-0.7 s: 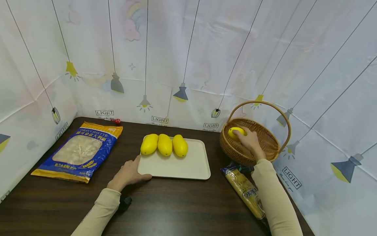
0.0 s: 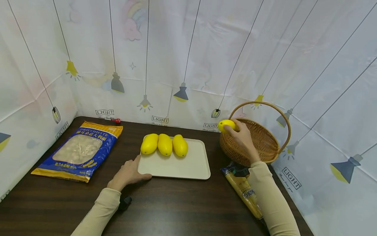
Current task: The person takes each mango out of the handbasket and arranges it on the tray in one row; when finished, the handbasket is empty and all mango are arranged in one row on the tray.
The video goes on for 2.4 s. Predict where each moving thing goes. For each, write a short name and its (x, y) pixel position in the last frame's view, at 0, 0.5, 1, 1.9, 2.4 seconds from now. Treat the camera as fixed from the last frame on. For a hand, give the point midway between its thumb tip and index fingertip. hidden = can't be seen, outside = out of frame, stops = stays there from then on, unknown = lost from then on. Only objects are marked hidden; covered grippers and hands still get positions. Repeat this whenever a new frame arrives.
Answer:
yellow mango: (227, 126) (210, 133) (201, 143) (197, 148) (195, 149)
right hand: (233, 123) (216, 130) (206, 140) (203, 147) (202, 148)

